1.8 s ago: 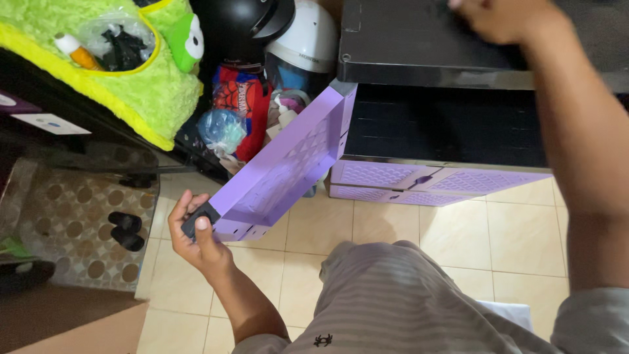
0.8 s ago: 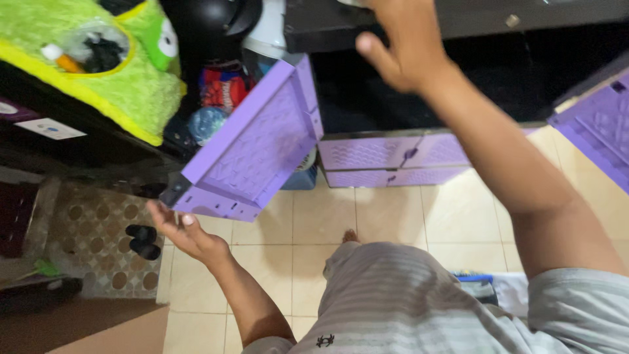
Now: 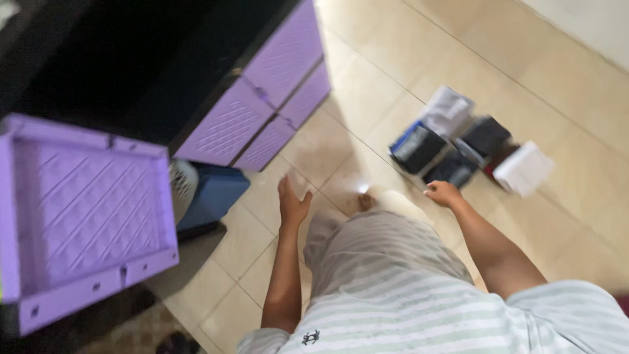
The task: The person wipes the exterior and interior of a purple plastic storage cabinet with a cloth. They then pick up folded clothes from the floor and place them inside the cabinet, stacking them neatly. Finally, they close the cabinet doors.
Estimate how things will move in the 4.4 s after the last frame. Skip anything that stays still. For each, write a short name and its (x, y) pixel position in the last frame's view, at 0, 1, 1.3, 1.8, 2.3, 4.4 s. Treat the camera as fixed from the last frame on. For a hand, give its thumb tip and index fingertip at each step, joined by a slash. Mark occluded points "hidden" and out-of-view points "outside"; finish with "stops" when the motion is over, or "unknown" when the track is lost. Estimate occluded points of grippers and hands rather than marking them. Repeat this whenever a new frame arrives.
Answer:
left hand: (310, 195)/(285, 176) (318, 232)/(311, 229) (323, 231)/(317, 224) (323, 236)/(314, 235) (320, 238)/(314, 234) (508, 76)/(602, 114)
right hand: (418, 191)/(423, 182) (427, 263)/(434, 259) (425, 258)/(431, 253) (427, 253)/(433, 248) (421, 258)/(427, 252) (424, 150)/(423, 150)

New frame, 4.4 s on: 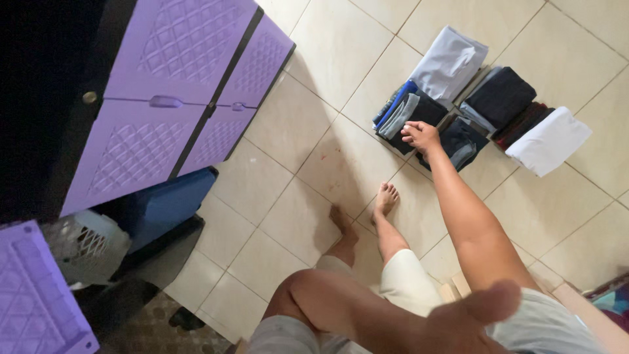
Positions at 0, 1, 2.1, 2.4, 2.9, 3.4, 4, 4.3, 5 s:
folded stack of black, grey and blue clothes: (408, 118) (408, 118) (392, 123) (388, 130) (386, 163) (349, 207) (202, 174) (116, 146) (77, 169)
left hand: (434, 224)/outside (388, 108)/(392, 108) (381, 137)/(375, 139) (372, 141)/(369, 139) (357, 184)/(359, 181) (309, 304)/(324, 308) (275, 312)/(313, 290) (259, 285)/(271, 271) (107, 221)/(126, 196)
right hand: (403, 124)/(403, 122) (424, 125)/(422, 126) (409, 127)/(416, 119) (406, 137)/(403, 131) (411, 170)/(402, 157) (384, 207)/(368, 194) (233, 173)/(216, 149) (138, 140)/(125, 120) (61, 148)/(71, 142)

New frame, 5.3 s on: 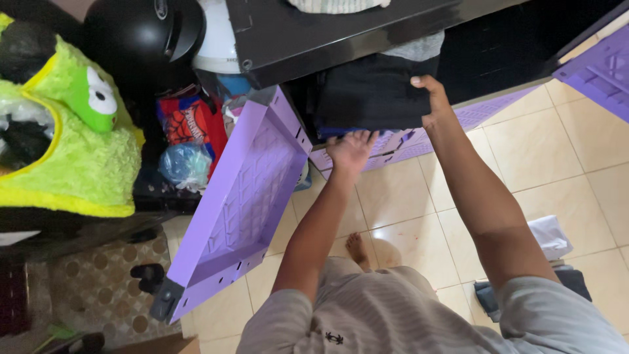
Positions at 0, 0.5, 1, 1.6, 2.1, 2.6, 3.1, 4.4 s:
folded stack of black, grey and blue clothes: (374, 90) (387, 97) (381, 89) (386, 84) (386, 84) (379, 80) (368, 72) (384, 51)
left hand: (334, 130)/(358, 118) (322, 90)/(342, 84) (308, 91)/(324, 85) (376, 126)/(348, 92) (385, 113)/(397, 70) (386, 101)/(399, 59) (373, 82)/(381, 38) (453, 203)/(451, 200)
right hand: (416, 82)/(398, 76) (423, 98)/(415, 87) (411, 83)/(405, 75) (423, 87)/(445, 79) (408, 83)/(419, 75) (430, 179)/(433, 173) (448, 259)/(442, 260) (446, 303)/(439, 304)

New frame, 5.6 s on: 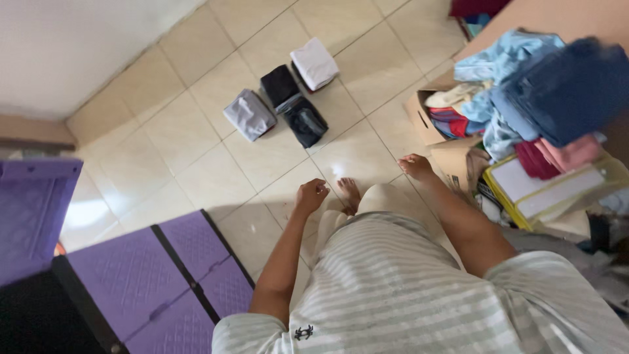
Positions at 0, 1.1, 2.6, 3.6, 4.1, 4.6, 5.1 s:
folded stack of blue jeans: (565, 90) (565, 90) (488, 69) (321, 68) (168, 179) (126, 143) (78, 177)
left hand: (328, 191)/(324, 184) (419, 93)/(403, 98) (432, 80)/(427, 80) (304, 133)/(276, 100) (210, 218)/(184, 190) (176, 186)/(166, 186) (142, 206)/(141, 215)
right hand: (393, 160)/(397, 161) (498, 120)/(479, 130) (456, 141)/(459, 137) (398, 65)/(363, 57) (258, 124)/(237, 132) (192, 99)/(195, 113) (123, 127)/(135, 145)

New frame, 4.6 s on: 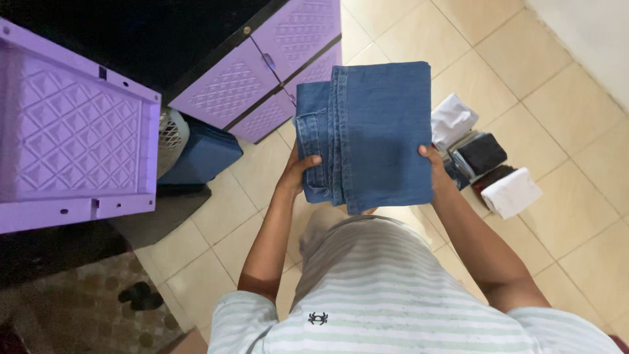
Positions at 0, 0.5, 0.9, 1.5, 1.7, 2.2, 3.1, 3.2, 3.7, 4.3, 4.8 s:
white and green checked cloth: hidden hidden outside outside outside outside outside outside outside (365, 144) (357, 176)
folded stack of blue jeans: (366, 136) (312, 69) outside (279, 7) outside outside outside outside outside stops
left hand: (319, 160)/(313, 129) (284, 110)/(271, 97) (251, 42)/(243, 33) (254, 31)/(244, 32) (253, 28)/(247, 30) (252, 15)/(238, 20) outside outside outside (354, 125)/(352, 121) (336, 177)/(328, 174)
right hand: (419, 148)/(400, 137) (367, 61)/(347, 68) outside outside outside outside (353, 90)/(352, 94) (348, 85)/(347, 89) (353, 85)/(350, 90) (366, 113)/(361, 110) (425, 137)/(427, 141)

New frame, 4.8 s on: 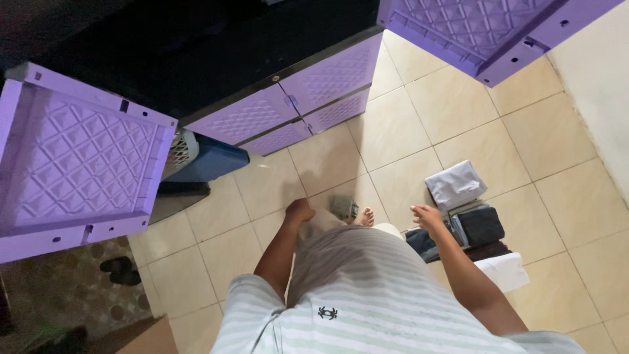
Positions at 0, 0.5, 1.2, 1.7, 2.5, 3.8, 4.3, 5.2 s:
folded stack of dark navy and grey clothes: (425, 243) (425, 243) (425, 243) (425, 243) (425, 243) (424, 222) (446, 239) (434, 180)
left hand: (312, 211)/(306, 205) (328, 207)/(320, 196) (326, 206)/(327, 193) (326, 205)/(330, 192) (378, 227)/(380, 219) (440, 214)/(434, 211) (468, 232)/(465, 222) (424, 173)/(421, 148)
right hand: (407, 203)/(409, 205) (407, 211)/(407, 211) (406, 237)/(404, 240) (380, 287)/(378, 288) (419, 295)/(415, 294) (438, 227)/(432, 225) (455, 250)/(451, 246) (457, 191)/(444, 182)

